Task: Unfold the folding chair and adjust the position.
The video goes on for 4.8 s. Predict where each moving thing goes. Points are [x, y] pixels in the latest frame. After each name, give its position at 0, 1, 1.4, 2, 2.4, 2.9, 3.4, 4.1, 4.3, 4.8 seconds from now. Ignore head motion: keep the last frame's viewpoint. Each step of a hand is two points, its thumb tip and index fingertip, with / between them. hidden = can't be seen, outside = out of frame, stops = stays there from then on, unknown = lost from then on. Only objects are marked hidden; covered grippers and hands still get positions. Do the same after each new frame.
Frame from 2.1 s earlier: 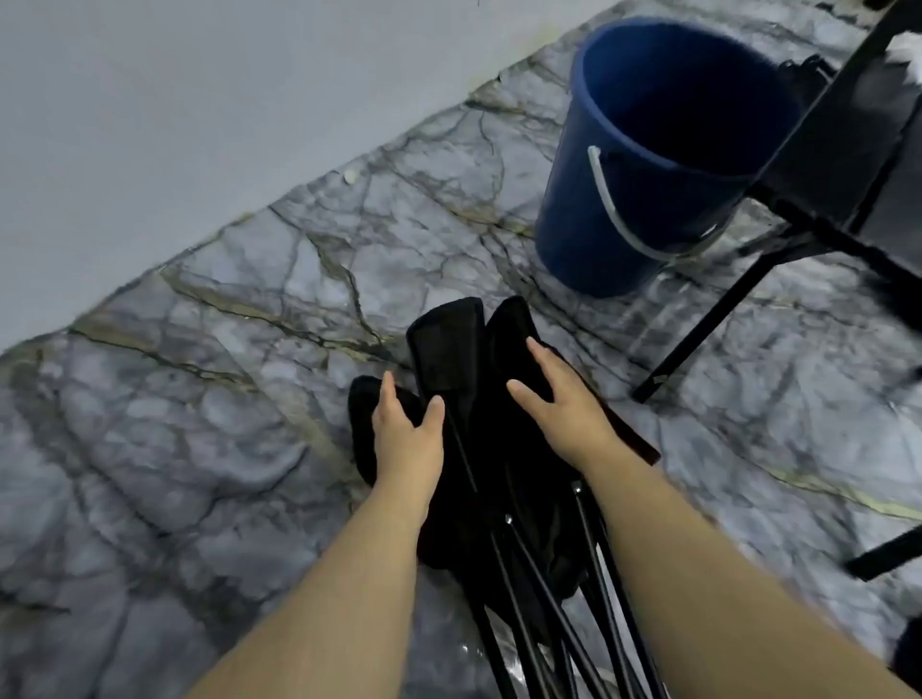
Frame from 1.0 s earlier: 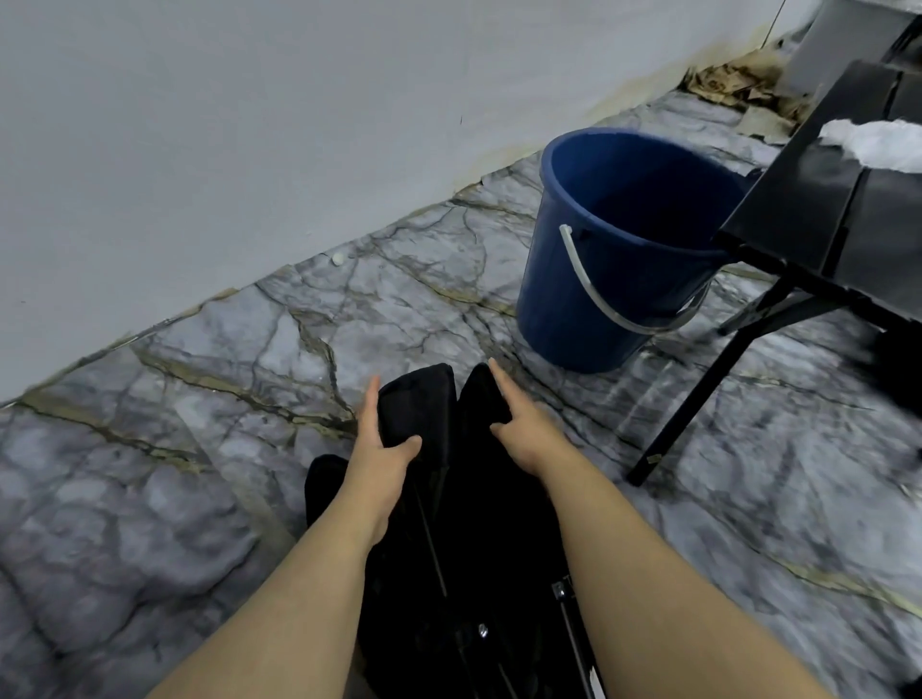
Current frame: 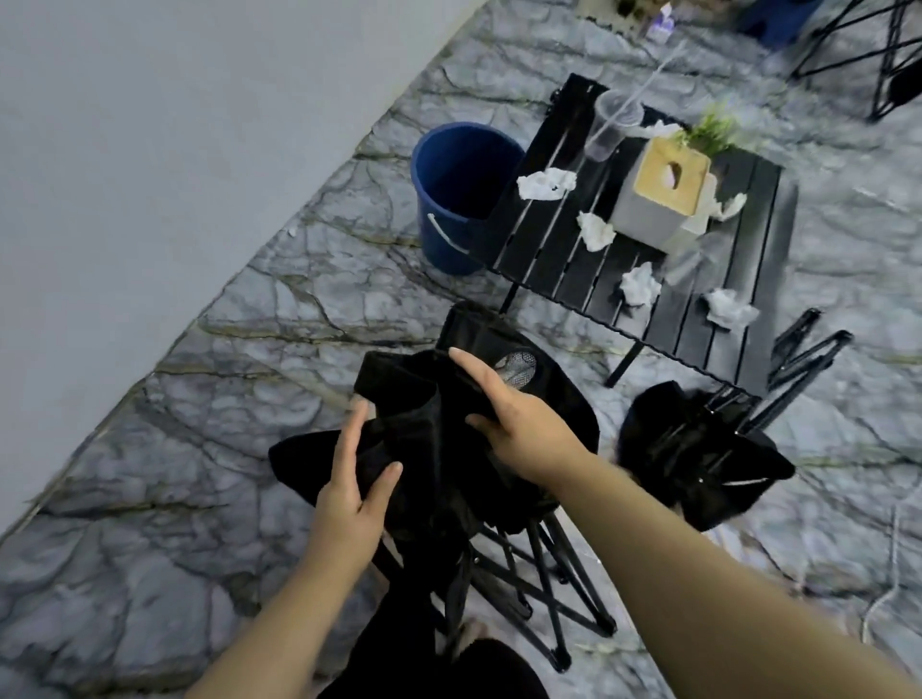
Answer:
black folding camping chair: [461, 476] [549, 466] [530, 446] [524, 450] [526, 451] [518, 464] [515, 470] [564, 502] stops
right hand: [468, 414]/[448, 343] outside outside outside outside outside outside outside outside outside

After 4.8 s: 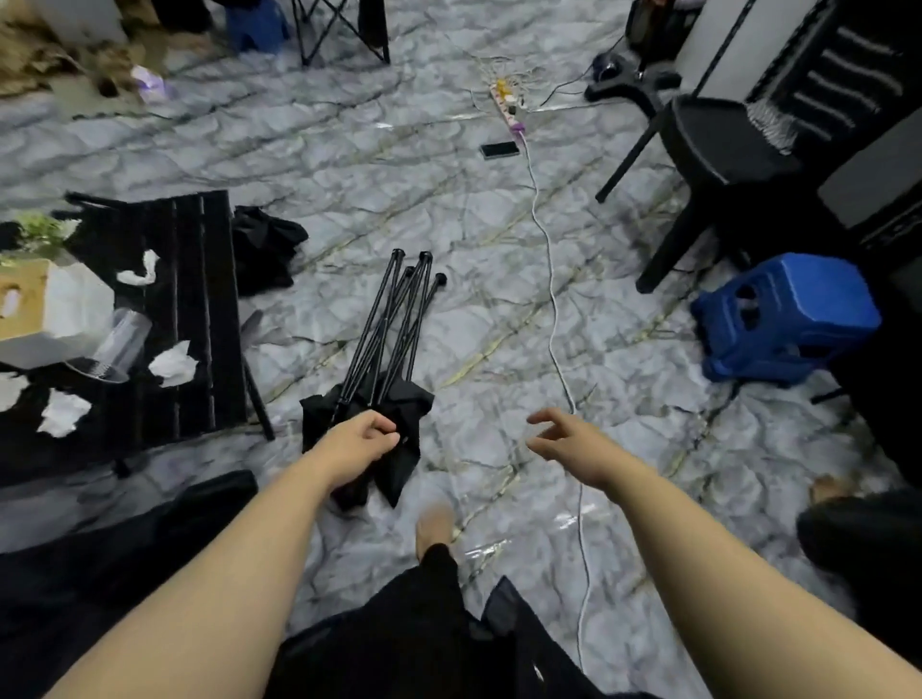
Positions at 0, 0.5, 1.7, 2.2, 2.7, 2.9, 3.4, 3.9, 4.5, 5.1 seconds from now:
black folding camping chair: [377, 389] [377, 389] [377, 389] [374, 420] [366, 430] [373, 424] [414, 356] [401, 264] [387, 229] [392, 253]
left hand: [399, 435]/[397, 433] [413, 273]/[406, 276] [407, 419]/[407, 423] [363, 471]/[364, 471] [343, 485]/[346, 488] [350, 489]/[355, 501] [406, 388]/[402, 409] [430, 210]/[419, 226] [452, 219]/[440, 221] [493, 235]/[493, 233]
right hand: [524, 440]/[524, 426] [485, 239]/[476, 234] [361, 377]/[344, 390] [328, 459]/[305, 468] [317, 476]/[316, 467] [322, 478]/[316, 484] [363, 383]/[343, 398] [388, 199]/[356, 214] [385, 62]/[367, 40] [442, 98]/[440, 82]

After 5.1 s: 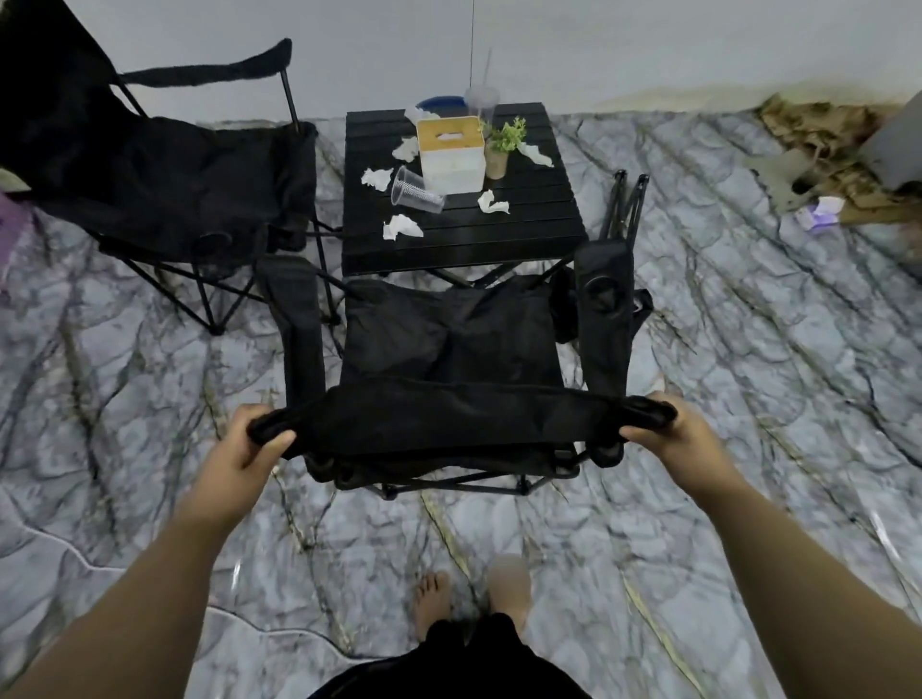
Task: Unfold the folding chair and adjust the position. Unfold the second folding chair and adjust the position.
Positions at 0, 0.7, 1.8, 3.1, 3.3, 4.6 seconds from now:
black folding camping chair: [454, 382] [463, 431] [328, 567] stops
black folding camping chair: [622, 231] [622, 231] [622, 231] [622, 231] [622, 231] [606, 304]
left hand: [295, 427]/[283, 420] [296, 529]/[294, 493] outside [763, 173]/[765, 178] [744, 186]/[749, 188] [603, 331]/[600, 340]
right hand: [621, 431]/[629, 421] [637, 491]/[639, 468] outside [801, 104]/[793, 111] [753, 123]/[739, 131] [587, 302]/[582, 302]

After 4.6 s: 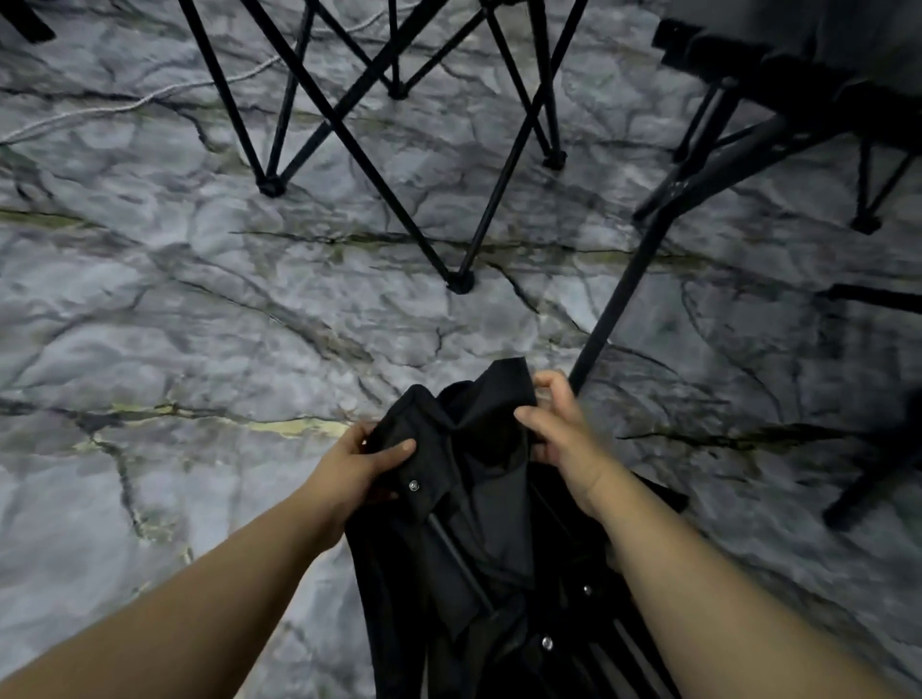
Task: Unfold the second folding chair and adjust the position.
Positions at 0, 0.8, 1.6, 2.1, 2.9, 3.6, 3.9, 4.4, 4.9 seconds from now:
black folding camping chair: [490, 555] [491, 549] outside hidden hidden hidden hidden outside outside
right hand: [513, 411]/[521, 394] [488, 411]/[469, 418] unknown

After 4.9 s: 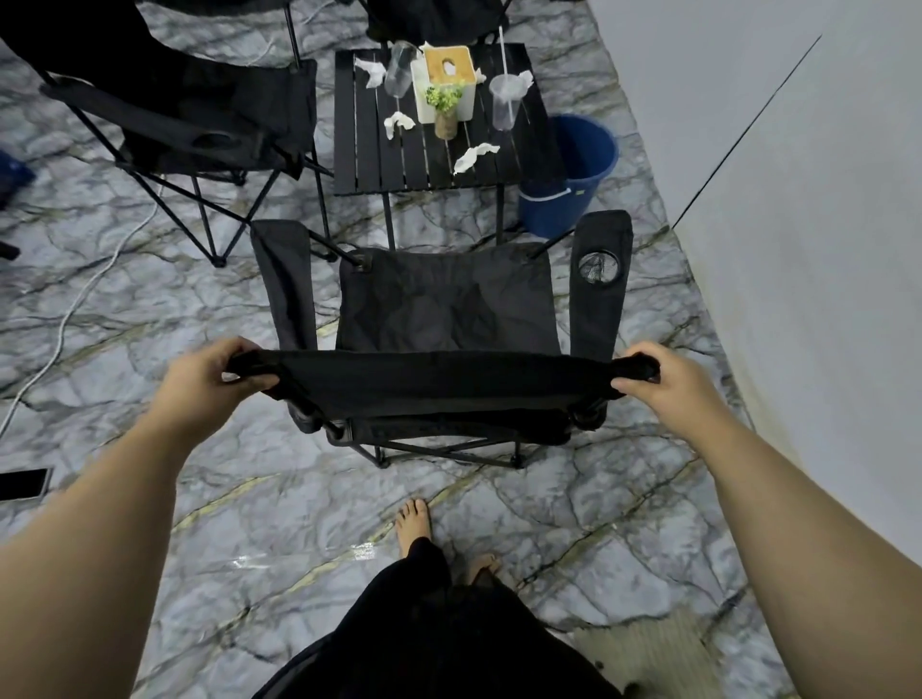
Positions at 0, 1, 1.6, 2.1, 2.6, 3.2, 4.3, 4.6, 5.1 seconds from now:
black folding camping chair: [447, 346] [451, 379] [451, 379] [451, 379] [451, 379] [444, 364] [462, 302] [462, 292] [457, 280]
left hand: [272, 378]/[263, 363] [355, 219]/[362, 219] [387, 260]/[374, 246] [385, 272]/[376, 263] [374, 237]/[385, 229] [277, 385]/[288, 384] [307, 281]/[315, 274] [303, 275]/[315, 263] [304, 247]/[311, 244]
right hand: [612, 382]/[616, 371] [532, 251]/[531, 239] [486, 258]/[501, 246] [495, 274]/[508, 259] [490, 247]/[492, 242] [599, 387]/[588, 380] [623, 274]/[631, 272] [615, 254]/[626, 253] [611, 231]/[614, 233]

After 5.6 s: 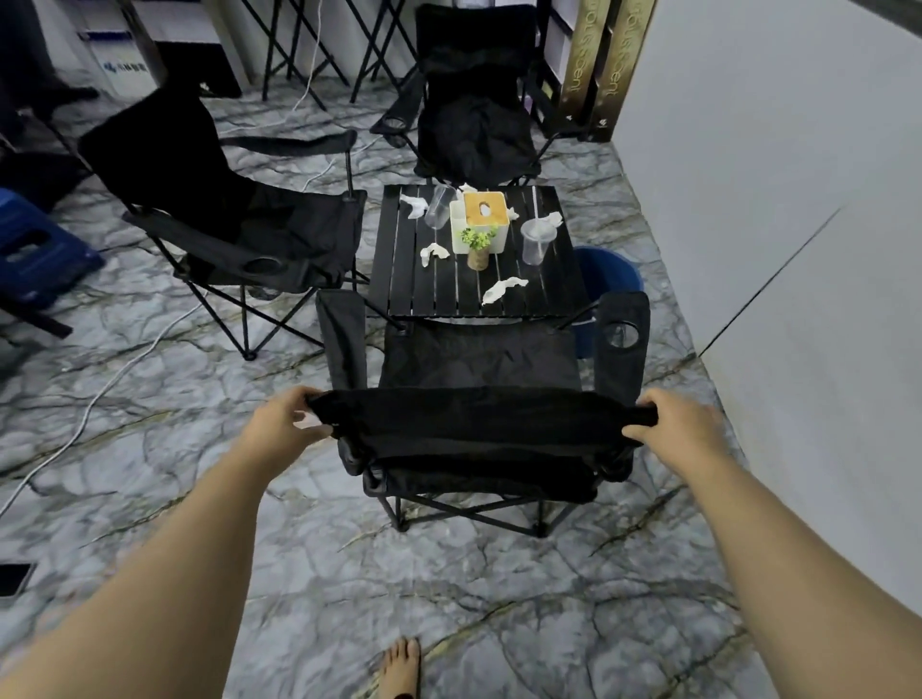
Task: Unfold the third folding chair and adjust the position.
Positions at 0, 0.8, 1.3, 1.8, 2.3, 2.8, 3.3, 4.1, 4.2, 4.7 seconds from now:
black folding camping chair: [483, 404] [500, 482] stops
left hand: [330, 428]/[324, 405] outside outside outside [53, 96]/[46, 88] [169, 75]/[175, 74] [297, 148]/[311, 155] [344, 214]/[362, 213] [345, 214]/[362, 212] [322, 189]/[341, 191]
right hand: [625, 427]/[638, 414] [150, 404]/[160, 409] [86, 257]/[98, 263] [93, 159]/[110, 160] [114, 155]/[133, 163] [181, 154]/[197, 165] [275, 192]/[295, 205] [326, 271]/[343, 279] [327, 271]/[344, 278] [283, 208]/[311, 246]

